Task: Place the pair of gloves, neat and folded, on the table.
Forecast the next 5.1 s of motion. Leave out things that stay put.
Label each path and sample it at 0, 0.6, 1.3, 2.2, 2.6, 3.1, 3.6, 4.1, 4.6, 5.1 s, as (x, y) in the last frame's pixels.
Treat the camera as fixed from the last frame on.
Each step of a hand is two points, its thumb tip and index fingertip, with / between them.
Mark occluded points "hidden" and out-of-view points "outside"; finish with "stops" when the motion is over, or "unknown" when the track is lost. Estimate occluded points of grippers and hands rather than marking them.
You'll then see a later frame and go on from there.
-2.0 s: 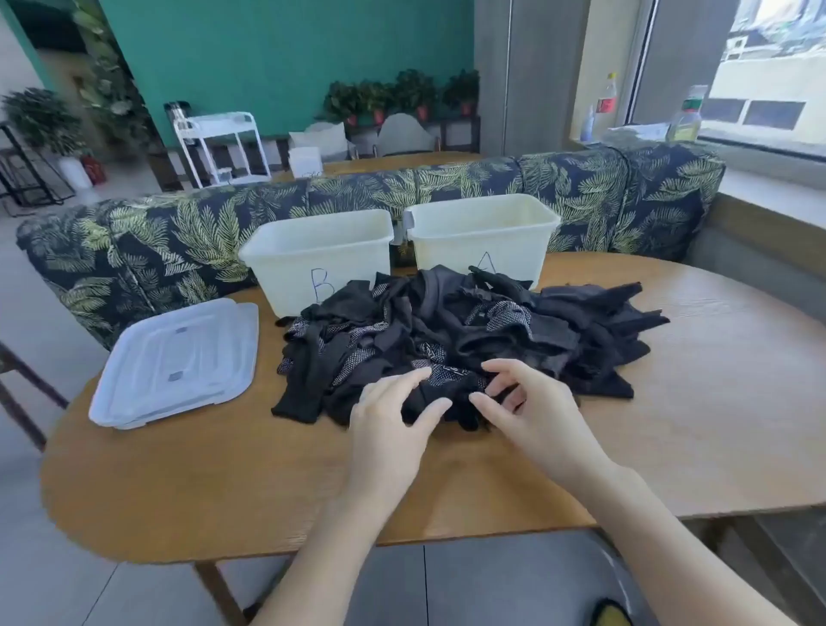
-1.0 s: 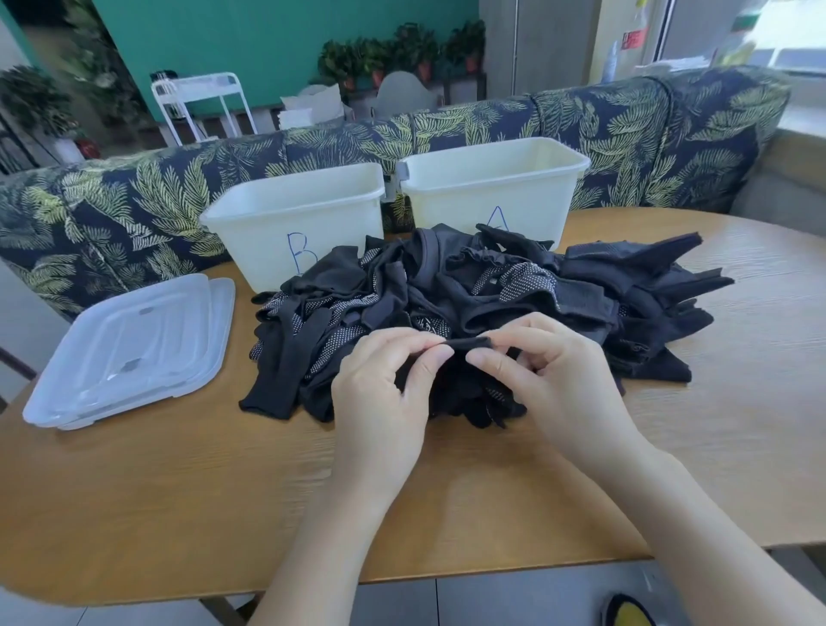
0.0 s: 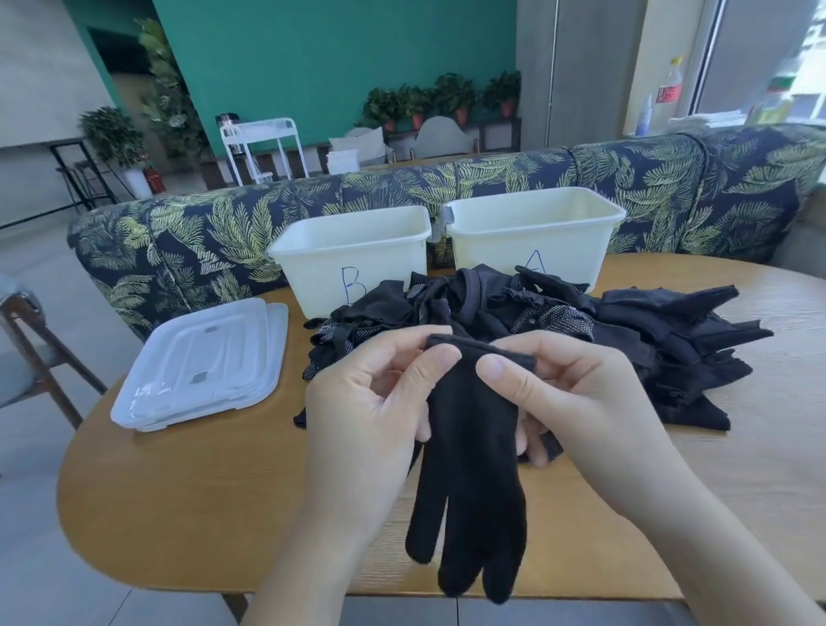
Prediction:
black dotted grip glove: (471, 465) (467, 430) (445, 526) (378, 540) (392, 539) stops
black dotted grip glove: hidden hidden (468, 408) (468, 408) (468, 408) (464, 404) (486, 406) (479, 429) (404, 408) (356, 409)
left hand: (449, 353)/(454, 332) (493, 460)/(458, 390) (392, 492)/(385, 468) (358, 525)/(358, 501) (376, 459)/(373, 440) (446, 428)/(442, 398) (470, 411)/(454, 363) (444, 404)/(455, 397) (360, 382)/(371, 398) (287, 402)/(302, 417)
right hand: (492, 367)/(477, 367) (499, 395)/(502, 416) (519, 523)/(497, 472) (435, 533)/(440, 504) (464, 458)/(470, 443) (474, 442)/(478, 421) (497, 376)/(495, 374) (476, 385)/(479, 369) (506, 351)/(511, 330) (410, 449)/(406, 416)

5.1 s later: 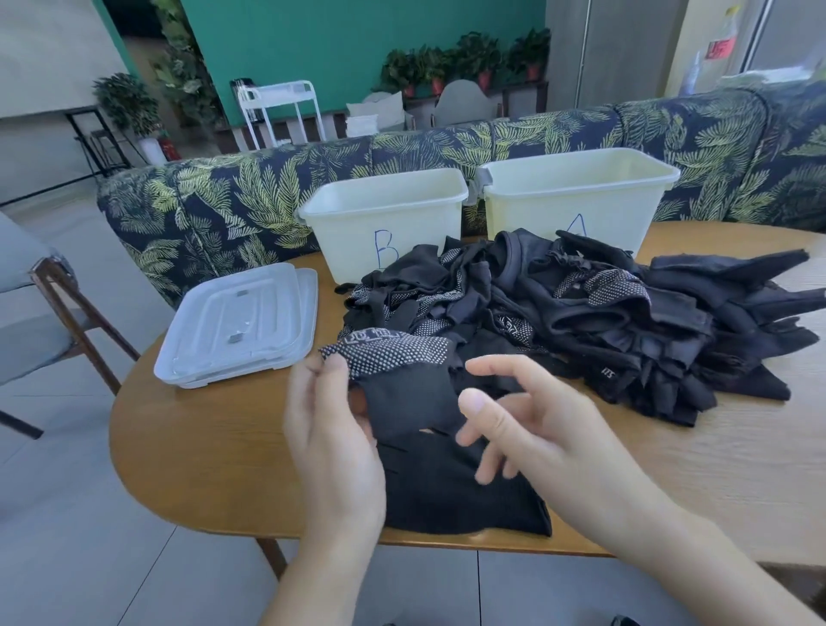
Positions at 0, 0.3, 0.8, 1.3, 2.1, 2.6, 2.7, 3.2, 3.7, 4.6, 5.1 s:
black dotted grip glove: (403, 368) (411, 377) (419, 437) (434, 465) (435, 472) (415, 477) stops
left hand: (338, 357)/(356, 372) (372, 386)/(383, 402) (368, 393)/(335, 374) (376, 438)/(374, 416) (340, 448)/(335, 422) (362, 494)/(373, 469) (362, 494)/(374, 468) (371, 506)/(368, 500) (351, 432)/(357, 427) (381, 424)/(383, 414) (381, 422)/(381, 424)
right hand: (474, 403)/(462, 373) (448, 406)/(452, 360) (482, 439)/(464, 414) (490, 468)/(493, 442) (474, 462)/(487, 447) (428, 506)/(423, 461) stops

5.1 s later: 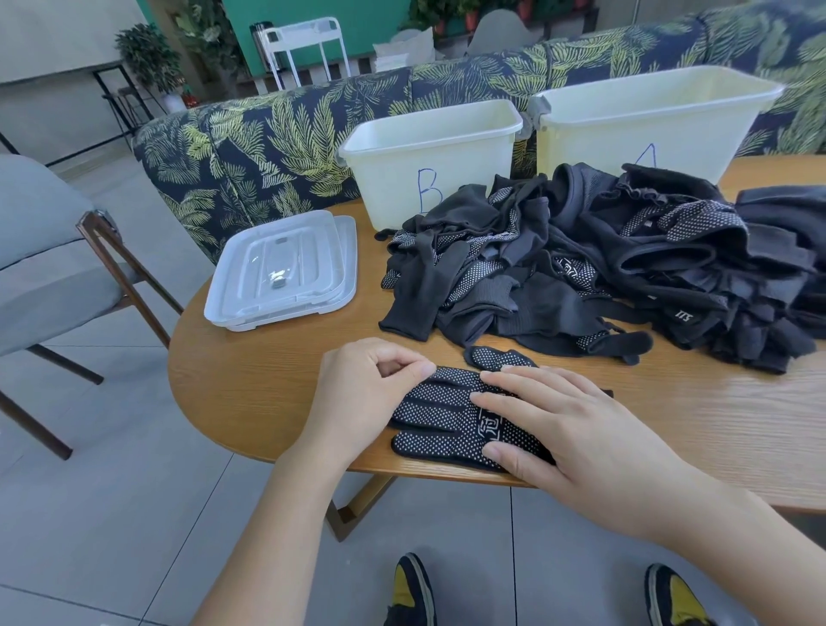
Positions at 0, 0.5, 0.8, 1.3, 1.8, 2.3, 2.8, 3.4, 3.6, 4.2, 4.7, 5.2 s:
black dotted grip glove: hidden hidden hidden hidden hidden (524, 439) (523, 474) (452, 404) (446, 397) (441, 401) (452, 402) (388, 383)
black dotted grip glove: (467, 417) (487, 416) (489, 416) (488, 416) (491, 415) (497, 409) (489, 423) (452, 400) (449, 398) (445, 402) (454, 403) (392, 384)
left hand: (433, 362)/(434, 364) (489, 345)/(499, 336) (491, 344)/(504, 324) (485, 337)/(498, 315) (476, 344)/(494, 334) (583, 521)/(559, 456) (527, 475)/(506, 449) (411, 381)/(402, 357) (410, 365)/(398, 342) (441, 425)/(427, 395) (433, 450)/(435, 406) (347, 412)/(358, 386)
right hand: (490, 442)/(477, 400) (534, 424)/(523, 387) (545, 427)/(531, 391) (544, 427)/(531, 395) (582, 425)/(556, 395) (599, 459)/(575, 446) (566, 522)/(543, 464) (466, 366)/(472, 362) (458, 356)/(463, 358) (449, 372)/(451, 358) (475, 436)/(461, 396) (389, 413)/(398, 379)

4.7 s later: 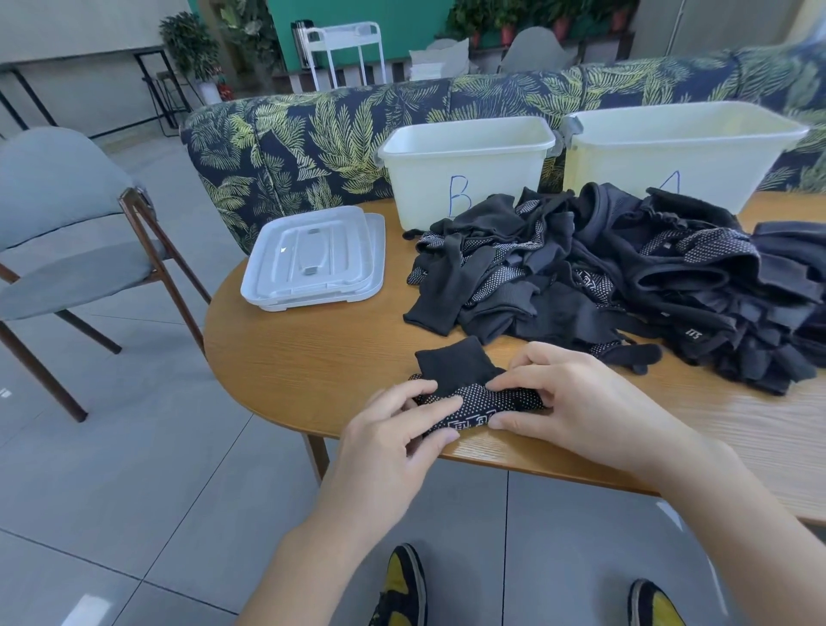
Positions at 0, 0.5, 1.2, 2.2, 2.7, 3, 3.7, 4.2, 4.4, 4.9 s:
black dotted grip glove: (470, 392) (411, 370) (387, 359) stops
black dotted grip glove: (470, 395) (411, 373) (387, 361) stops
black fingerless glove: (649, 268) (649, 268) (649, 268) (649, 268) (657, 271) (655, 262) (578, 294) (561, 358) (556, 372) (622, 392)
black glove with white dots: (714, 245) (714, 245) (714, 245) (714, 245) (714, 245) (714, 245) (690, 295) (662, 302) (634, 286) (616, 271)
pile of black gloves: (626, 278) (626, 278) (626, 278) (626, 278) (626, 278) (626, 278) (626, 278) (626, 278) (631, 262) (620, 250)
left hand: (449, 433)/(455, 393) (371, 392)/(383, 370) (366, 357)/(370, 327) (677, 297)/(678, 271) (662, 273)/(666, 264) (651, 258)/(652, 248) (542, 299)/(541, 285) (557, 384)/(558, 379) (551, 390)/(555, 393) (620, 432)/(620, 430)
right hand: (490, 423)/(480, 387) (412, 395)/(421, 367) (467, 367)/(464, 352) (780, 287)/(795, 274) (765, 301)/(774, 289) (746, 299)/(751, 283) (732, 332)/(730, 309) (613, 365)/(638, 297) (595, 330)/(619, 283) (589, 303)/(606, 268)

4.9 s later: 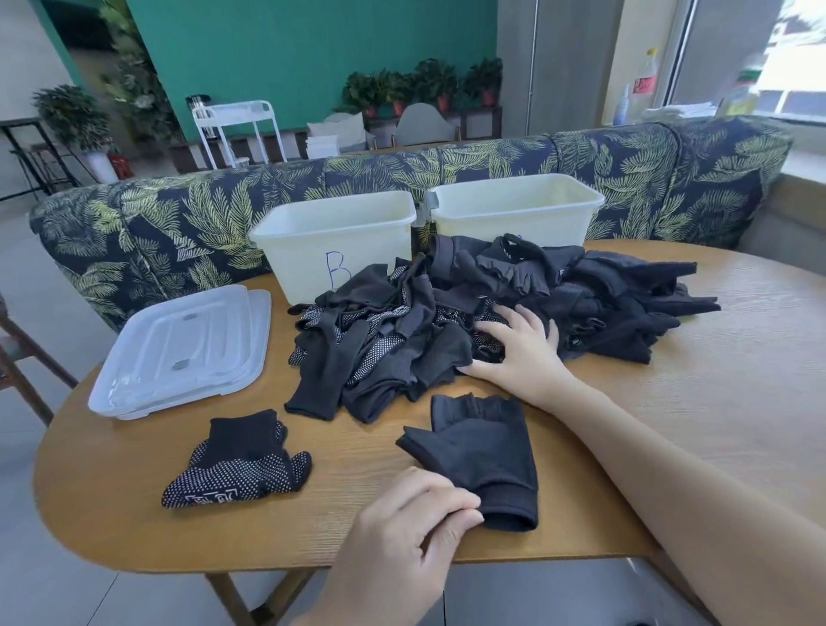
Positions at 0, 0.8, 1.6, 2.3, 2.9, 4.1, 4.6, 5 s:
black fingerless glove: (480, 457) (535, 455) (571, 451) stops
black fingerless glove with 5.11 logo: hidden (479, 269) (520, 266) (511, 202) (568, 204) (591, 327) (523, 356) (547, 365)
black glove with white dots: (480, 329) (499, 332) (499, 332) (499, 332) hidden hidden hidden hidden
pile of black gloves: (484, 307) (461, 314) stops
left hand: (474, 505)/(475, 501) (532, 496)/(519, 471) (535, 307)/(528, 271) (518, 156)/(516, 160) (566, 134)/(563, 139) (601, 352)/(569, 297) (486, 362)/(499, 338) (524, 389)/(518, 343)
right hand: (458, 364)/(472, 326) (577, 390)/(577, 389) (603, 365)/(595, 361) (605, 360)/(600, 350) (635, 294)/(636, 271) (571, 336)/(578, 325) (568, 377)/(560, 365) (575, 355)/(559, 342)

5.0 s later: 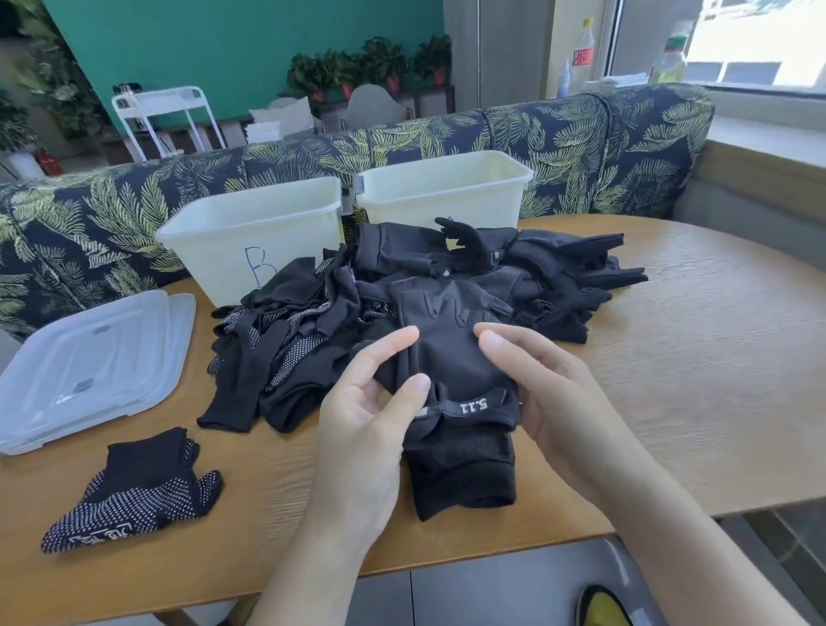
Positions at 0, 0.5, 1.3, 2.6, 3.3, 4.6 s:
black fingerless glove: (462, 475) (462, 475) (462, 475) (728, 411) outside outside
black fingerless glove with 5.11 logo: (454, 355) (454, 406) (450, 440) (754, 380) outside outside
left hand: (432, 382)/(423, 334) (431, 412)/(431, 378) (425, 429)/(412, 397) (686, 417)/(651, 370) outside/(774, 298) (496, 390)/(491, 384)
right hand: (477, 343)/(469, 329) (465, 430)/(470, 351) (465, 437)/(468, 388) (703, 369)/(691, 358) outside (595, 369)/(588, 376)

